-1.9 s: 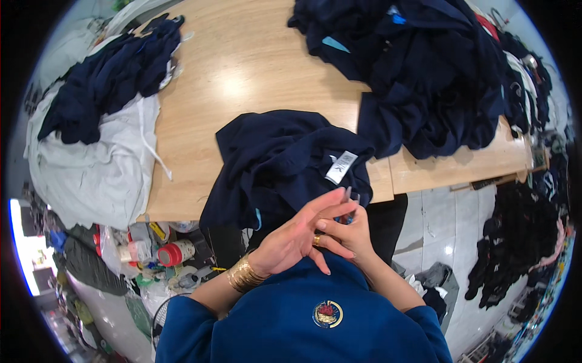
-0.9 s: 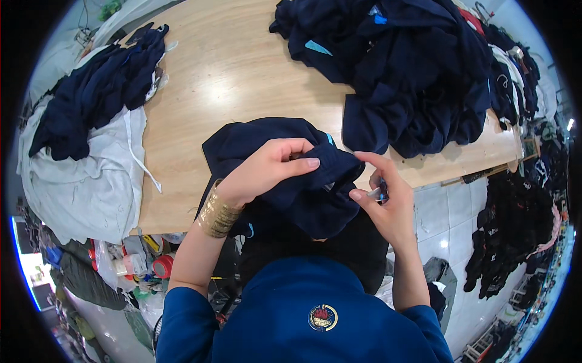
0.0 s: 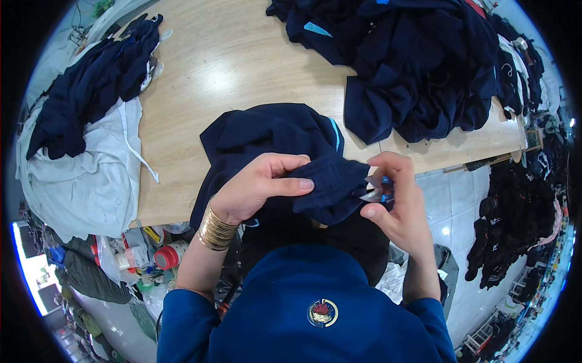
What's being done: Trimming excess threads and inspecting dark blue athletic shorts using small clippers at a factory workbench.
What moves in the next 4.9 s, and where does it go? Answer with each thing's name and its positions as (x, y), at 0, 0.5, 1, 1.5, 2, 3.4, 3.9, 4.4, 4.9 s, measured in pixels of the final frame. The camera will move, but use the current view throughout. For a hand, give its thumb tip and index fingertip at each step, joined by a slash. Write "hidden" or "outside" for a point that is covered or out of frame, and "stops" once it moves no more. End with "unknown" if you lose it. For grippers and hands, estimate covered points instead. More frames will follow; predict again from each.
blue-handled thread clippers: (379, 190) (367, 190) (365, 190) (376, 212) (419, 181) (373, 207) (374, 197) (366, 204) (361, 206)
left hand: (312, 182)/(324, 171) (325, 190)/(323, 186) (325, 195)/(327, 183) (331, 191)/(328, 178) (329, 193)/(327, 179) (325, 182)/(329, 190) (321, 187)/(326, 189) (324, 190)/(327, 193) (324, 194)/(325, 197)
right hand: (356, 206)/(373, 165) (357, 203)/(370, 182) (356, 200)/(369, 182) (347, 192)/(354, 181) (392, 170)/(395, 158) (354, 190)/(354, 185) (357, 208)/(376, 181) (352, 215)/(368, 191) (351, 219)/(364, 200)

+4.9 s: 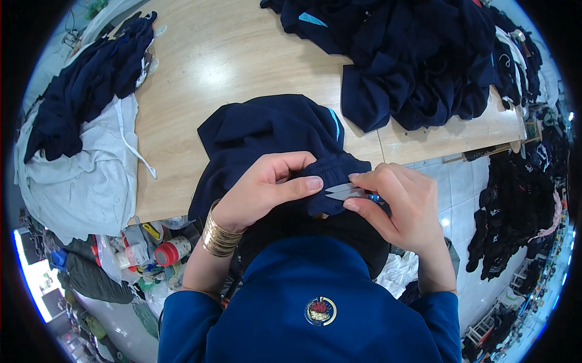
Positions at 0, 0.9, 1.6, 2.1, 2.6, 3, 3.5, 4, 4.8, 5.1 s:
navy athletic shorts: (271, 140) (271, 139) (261, 137) (257, 136) (258, 137) (255, 136) (299, 175) (285, 142) stops
blue-handled thread clippers: (359, 192) (362, 188) (362, 193) (358, 197) (359, 193) (361, 189) (370, 150) (393, 140) (356, 192) (390, 155)
left hand: (320, 180)/(322, 184) (317, 181)/(321, 181) (320, 190)/(312, 157) (318, 197)/(310, 149) (318, 195)/(312, 147) (318, 190)/(311, 147) (298, 154)/(308, 126) (317, 172)/(318, 164) (334, 187)/(330, 171) (340, 191)/(336, 176)
right hand: (349, 206)/(362, 186) (348, 199)/(364, 185) (350, 204)/(363, 186) (348, 209)/(360, 190) (351, 202)/(362, 189) (353, 200)/(362, 178) (337, 175)/(335, 164) (354, 140)/(355, 136) (356, 177)/(349, 167) (367, 160)/(362, 162)

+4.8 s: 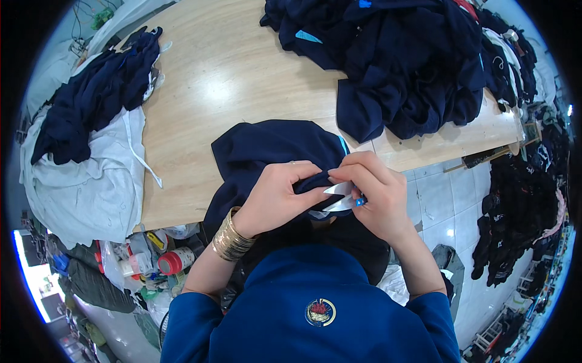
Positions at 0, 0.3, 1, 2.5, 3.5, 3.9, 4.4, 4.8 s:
navy athletic shorts: (282, 154) (283, 155) (283, 157) (269, 171) (275, 168) (274, 166) (304, 145) (336, 115)
blue-handled thread clippers: (348, 197) (378, 160) (378, 162) (288, 158) (285, 136) (368, 2) outside outside
left hand: (328, 193)/(324, 179) (333, 196)/(330, 183) (336, 194)/(335, 188) (259, 149)/(262, 148) (273, 186)/(258, 176) (272, 197)/(274, 173) (288, 185)/(287, 167) (313, 186)/(321, 144)
right hand: (348, 184)/(340, 173) (356, 166)/(352, 168) (349, 164)/(356, 157) (280, 162)/(290, 153) (286, 134)/(271, 123) (319, 17)/(319, 34) (335, 48)/(319, 47) outside

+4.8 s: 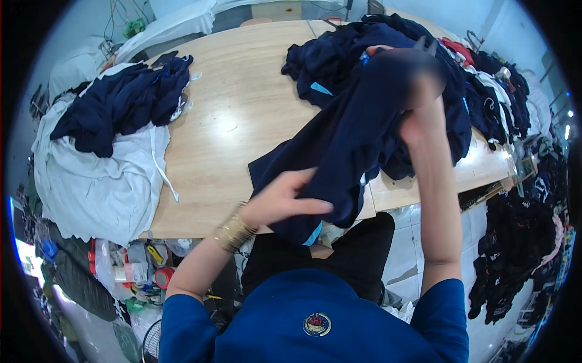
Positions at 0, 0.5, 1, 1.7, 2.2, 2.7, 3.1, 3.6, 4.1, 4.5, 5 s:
navy athletic shorts: (341, 150) (313, 155) (312, 179) (317, 196) (307, 186) (304, 174) (303, 169) (309, 185) (309, 201) (311, 206) (295, 194)
blue-handled thread clippers: (424, 48) (449, 86) (364, 123) (394, 168) (375, 168) (355, 200) (361, 198) (358, 194) (354, 192) (348, 196) (368, 208)
left hand: (320, 205)/(328, 175) (198, 133)/(222, 129) (283, 165)/(280, 135) (313, 188)/(317, 191) (319, 202)/(317, 190) (323, 208)/(322, 194) (330, 199)/(330, 182) (331, 191)/(332, 182) (330, 182)/(328, 184) (334, 187)/(330, 186) (251, 175)/(250, 162)
right hand: (396, 63)/(375, 51) (428, 100)/(414, 88) (344, 146)/(344, 138) (371, 191)/(363, 173) (356, 179)/(356, 165) (337, 191)/(334, 184) (338, 189)/(341, 182) (337, 188)/(341, 177) (348, 202)/(362, 188) (345, 203)/(359, 193) (346, 226)/(344, 194)

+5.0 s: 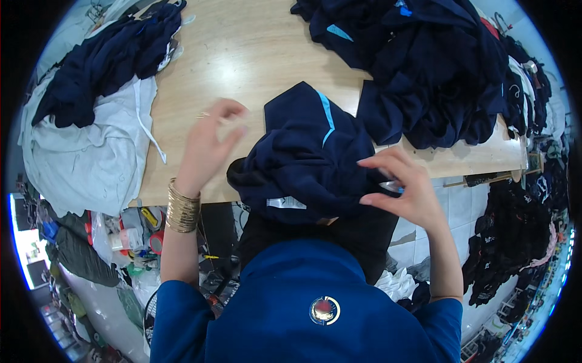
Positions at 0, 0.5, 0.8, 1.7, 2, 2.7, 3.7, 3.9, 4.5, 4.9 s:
navy athletic shorts: (305, 159) (335, 160) (381, 114) (307, 116) (314, 114) (310, 156) (320, 151) (321, 156) (319, 95) (309, 100)
blue-handled thread clippers: (393, 186) (410, 121) (509, 67) (373, 178) (343, 165) (358, 145) (439, 161) (443, 160) (495, 74) (523, 101)
left hand: (249, 132)/(247, 116) (327, 132)/(332, 105) (306, 115)/(322, 98) (231, 137)/(235, 133) (260, 129)/(269, 103) (281, 98)/(276, 92) (225, 126)/(247, 105) (211, 128)/(229, 105) (149, 42)/(165, 28) (93, 38)/(121, 26)
right hand: (364, 203)/(366, 164) (410, 113)/(412, 95) (483, 55)/(483, 47) (366, 174)/(362, 160) (342, 165)/(340, 154) (351, 144)/(360, 123) (429, 144)/(443, 116) (433, 147)/(445, 119) (476, 74)/(476, 69) (508, 106)/(495, 76)

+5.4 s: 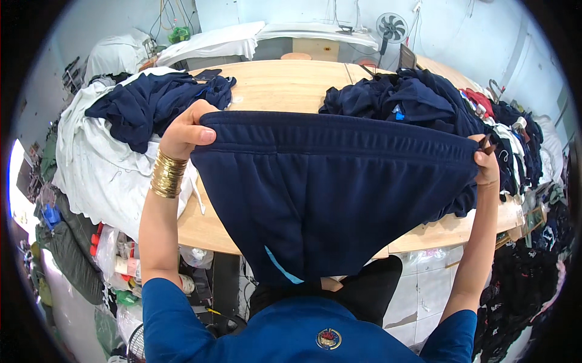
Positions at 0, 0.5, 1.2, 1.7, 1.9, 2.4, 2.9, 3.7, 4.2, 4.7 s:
navy athletic shorts: (323, 191) (338, 137) (300, 189) (292, 186) (288, 195) (285, 191) (288, 195) (287, 200) stops
blue-handled thread clippers: (486, 146) (467, 62) (361, 258) (306, 280) (336, 214) (333, 191) (349, 251) (362, 248) (352, 251) (312, 267)
left hand: (206, 136)/(214, 142) (240, 51)/(239, 43) (236, 230)/(239, 223) (281, 224)/(281, 210) (274, 229)/(273, 206) (257, 226)/(260, 213) (277, 211)/(273, 191) (248, 233)/(255, 219) (273, 246)/(274, 243) (284, 251)/(290, 253)
right hand: (476, 153)/(468, 140) (454, 66)/(460, 65) (353, 259)/(349, 250) (308, 276)/(298, 262) (325, 215)/(324, 201) (341, 191)/(336, 181) (339, 254)/(335, 239) (362, 251)/(360, 238) (347, 248)/(343, 237) (313, 264)/(310, 254)

